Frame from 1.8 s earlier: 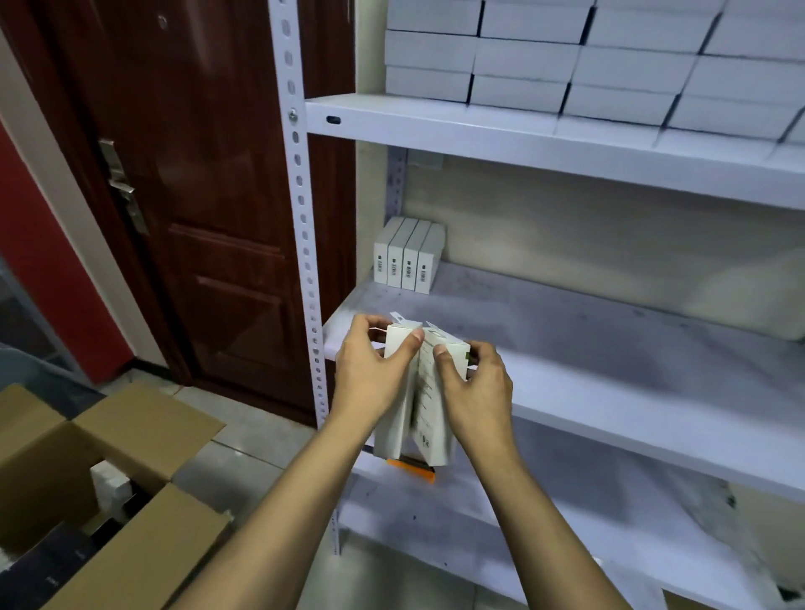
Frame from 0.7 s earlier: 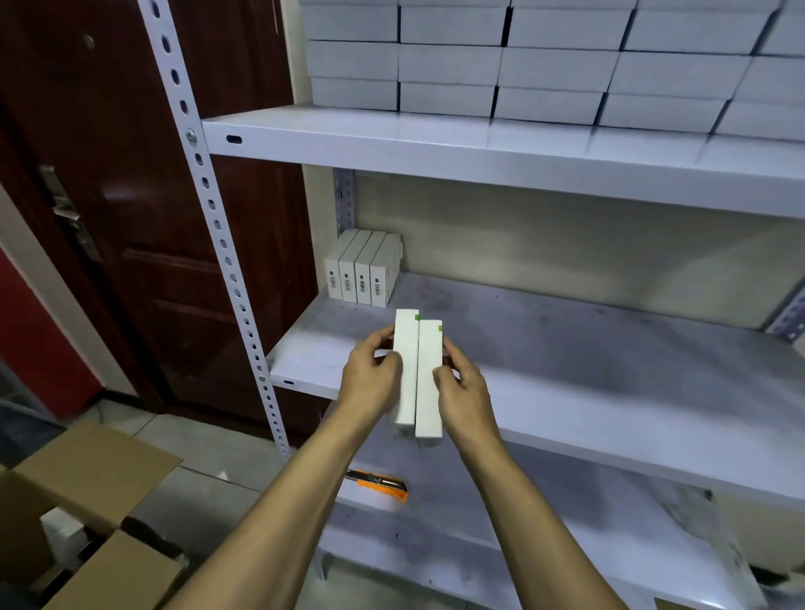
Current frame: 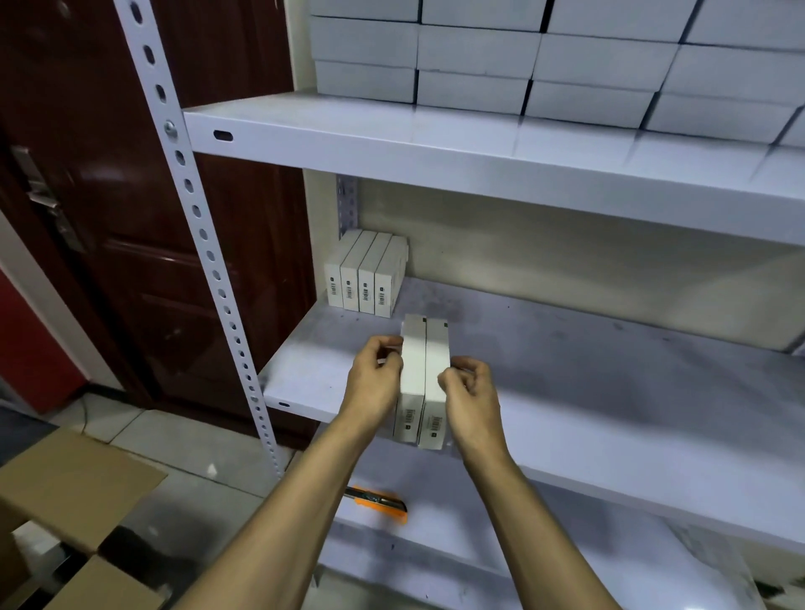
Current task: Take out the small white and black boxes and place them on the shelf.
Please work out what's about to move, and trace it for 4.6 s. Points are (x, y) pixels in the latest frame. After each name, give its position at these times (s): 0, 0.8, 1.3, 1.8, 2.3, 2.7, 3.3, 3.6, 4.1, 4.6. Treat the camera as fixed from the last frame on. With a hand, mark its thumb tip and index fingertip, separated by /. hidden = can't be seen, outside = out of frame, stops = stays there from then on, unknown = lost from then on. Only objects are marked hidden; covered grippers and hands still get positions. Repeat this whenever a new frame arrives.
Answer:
small white box: (411, 377) (405, 323) (404, 309) (404, 298) (406, 287) (408, 277) stops
small white box: (435, 382) (423, 330) (423, 316) (426, 306) (427, 293) (427, 283) stops
left hand: (394, 354)/(405, 342) (385, 321)/(387, 311) (390, 317)/(393, 294) (393, 326)/(400, 323) (395, 317)/(405, 313) (400, 312)/(409, 299) (396, 317)/(403, 300) (383, 329)/(388, 314) (351, 364)/(352, 350) (259, 424)/(261, 405)
right hand: (444, 377)/(449, 362) (409, 343)/(424, 327) (418, 324)/(422, 305) (424, 311)/(427, 303) (431, 298)/(426, 292) (431, 290)/(427, 283) (425, 301)/(421, 302) (407, 318)/(399, 313) (365, 351)/(354, 345) (273, 396)/(260, 393)

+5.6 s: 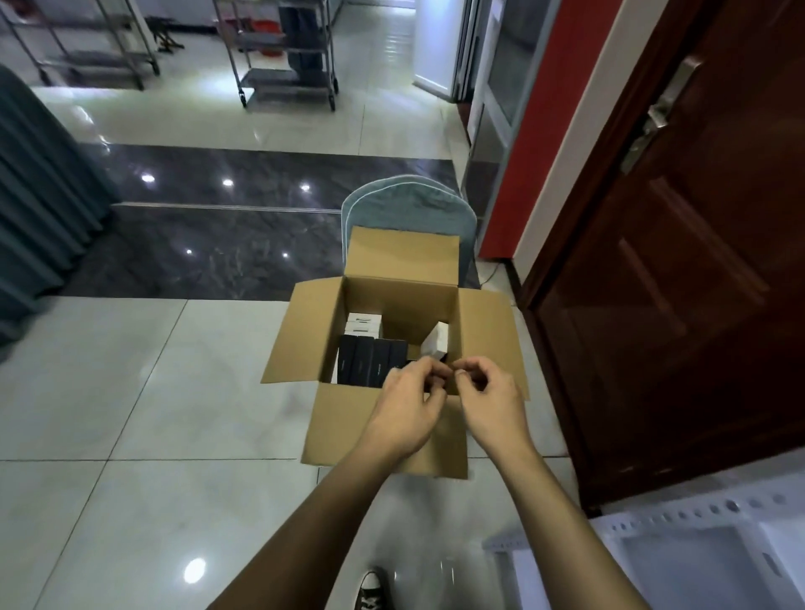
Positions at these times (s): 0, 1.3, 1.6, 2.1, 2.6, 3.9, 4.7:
small white box: hidden (365, 319) (365, 319) (365, 319) (367, 319) (384, 327) (390, 310)
small white box: (435, 342) (435, 342) (435, 342) (435, 342) (434, 341) (426, 345) (424, 320)
left hand: (438, 384)/(450, 373) (381, 334)/(386, 327) (378, 327)/(380, 320) (377, 320)/(371, 313) (376, 323)/(366, 326) (374, 328)/(380, 313) (380, 313)/(383, 300)
right hand: (459, 371)/(452, 364) (418, 324)/(414, 322) (423, 327)/(421, 326) (428, 332)/(436, 331) (428, 342)/(442, 335) (426, 350)/(437, 337) (422, 320)/(432, 311)

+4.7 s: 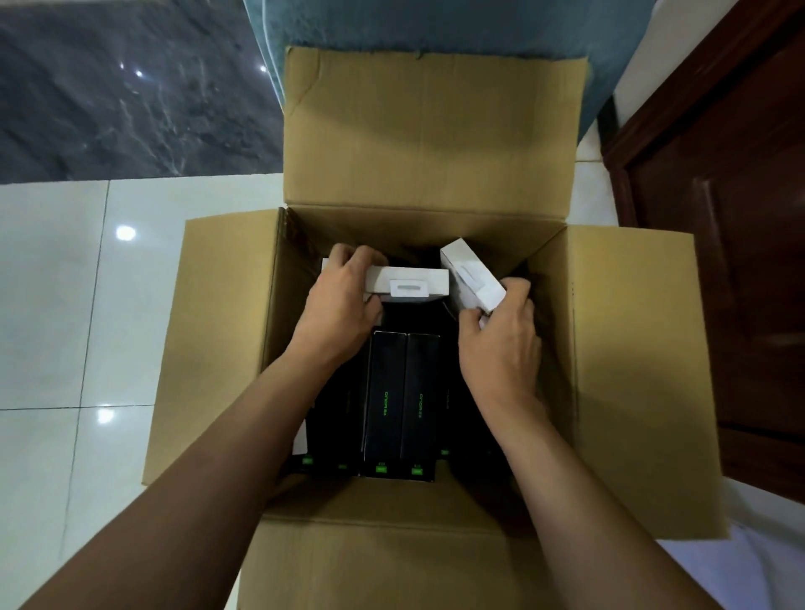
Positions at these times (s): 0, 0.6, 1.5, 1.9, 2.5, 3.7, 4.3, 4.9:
small white box: (400, 284) (390, 281) (365, 368) (433, 461) hidden hidden hidden hidden
small white box: (472, 282) (494, 283) (546, 367) (664, 457) outside hidden hidden hidden
left hand: (378, 294)/(383, 261) (375, 295)/(352, 247) (382, 264)/(353, 216) (545, 324)/(478, 208) unknown
right hand: (473, 308)/(496, 287) (494, 290)/(543, 260) (603, 329)/(679, 283) outside unknown

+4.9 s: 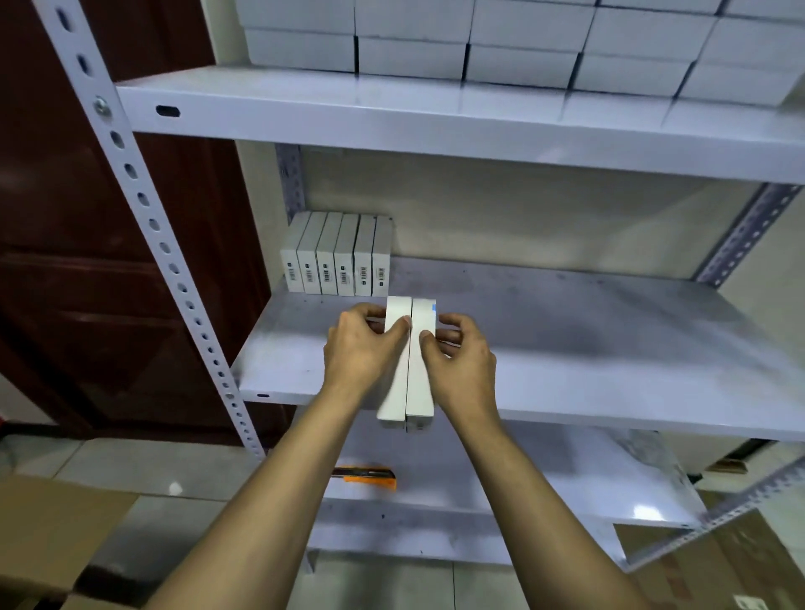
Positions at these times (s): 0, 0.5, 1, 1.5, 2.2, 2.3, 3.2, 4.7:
small white box: (396, 360) (403, 355) (398, 332) (399, 317) (398, 289) (397, 285) (396, 261) (396, 265)
small white box: (421, 361) (427, 360) (422, 338) (421, 320) (418, 291) (416, 288) (413, 264) (414, 273)
left hand: (405, 315)/(390, 315) (391, 316)/(391, 306) (410, 338)/(389, 302) (407, 338)/(388, 291) (406, 295)/(390, 277) (404, 291)/(390, 273) (405, 294)/(400, 272) (333, 337)/(327, 316)
right hand: (428, 333)/(439, 320) (434, 325)/(432, 313) (421, 323)/(425, 300) (427, 317)/(427, 306) (439, 286)/(435, 283) (437, 281)/(433, 277) (426, 274)/(420, 265) (355, 326)/(343, 313)

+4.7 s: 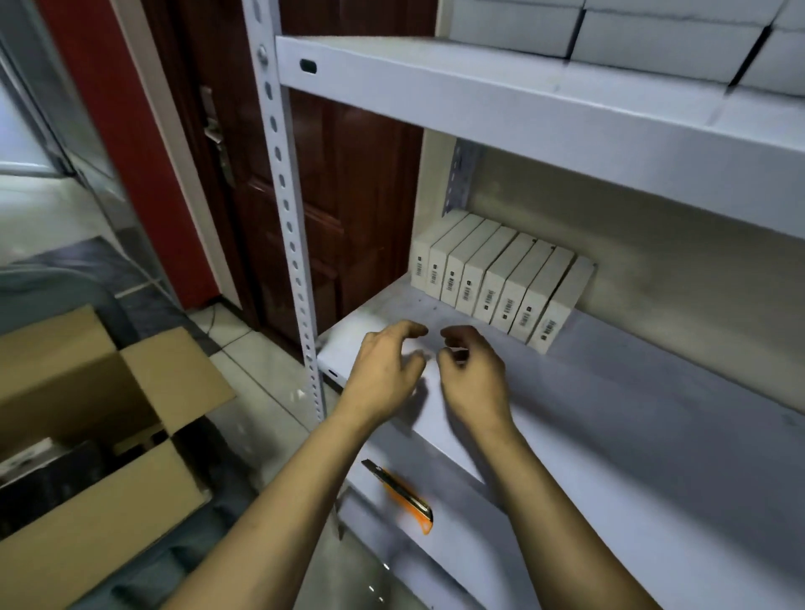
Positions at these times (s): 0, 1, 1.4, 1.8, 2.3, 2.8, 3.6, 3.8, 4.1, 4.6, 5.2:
small white box: (25, 459) (25, 459) (25, 459) (25, 459) (25, 459) (25, 459) (25, 459) (25, 459) (25, 459) (43, 450) (73, 439)
left hand: (417, 352)/(424, 327) (155, 435)/(167, 402) (2, 486)/(15, 449) outside outside outside outside (1, 454)/(1, 449) (19, 461)/(17, 460) (39, 460)/(35, 467) (33, 468)/(37, 456)
right hand: (447, 351)/(442, 332) (189, 409)/(185, 390) (47, 445)/(38, 430) outside outside (17, 430)/(10, 426) (43, 419)/(39, 419) (47, 418)/(42, 418) (51, 436)/(43, 433) (71, 443)/(61, 437) (87, 437)/(80, 423)

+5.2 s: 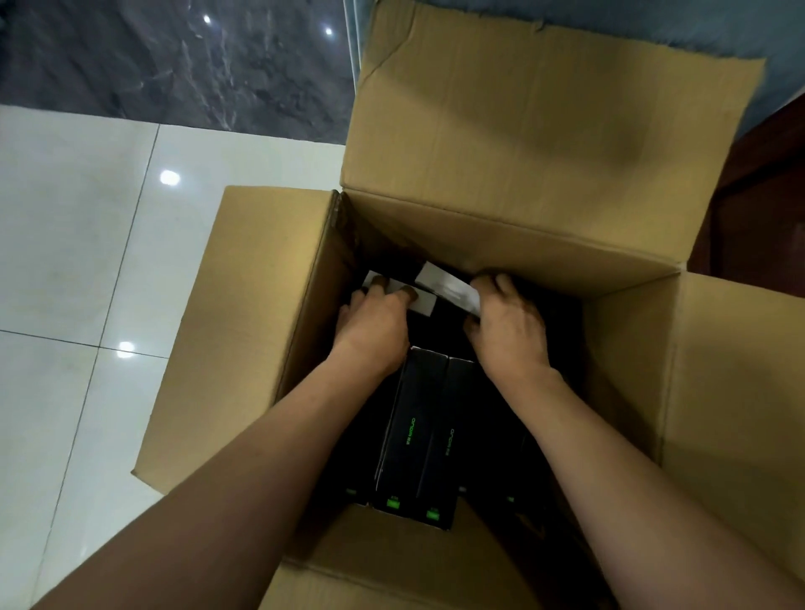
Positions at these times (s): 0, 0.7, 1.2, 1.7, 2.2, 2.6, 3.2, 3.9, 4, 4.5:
small white box: (401, 296) (406, 305) (418, 304) (430, 308) (471, 357) hidden hidden hidden hidden hidden
small white box: (450, 289) (481, 304) (500, 312) (563, 322) (703, 403) hidden hidden hidden hidden hidden
left hand: (397, 324)/(408, 289) (386, 311)/(393, 282) (406, 321)/(401, 285) (401, 344)/(410, 285) (425, 400)/(431, 291) unknown
right hand: (469, 319)/(476, 281) (491, 332)/(508, 303) (516, 346)/(531, 314) (580, 374)/(630, 326) (735, 518)/outside unknown

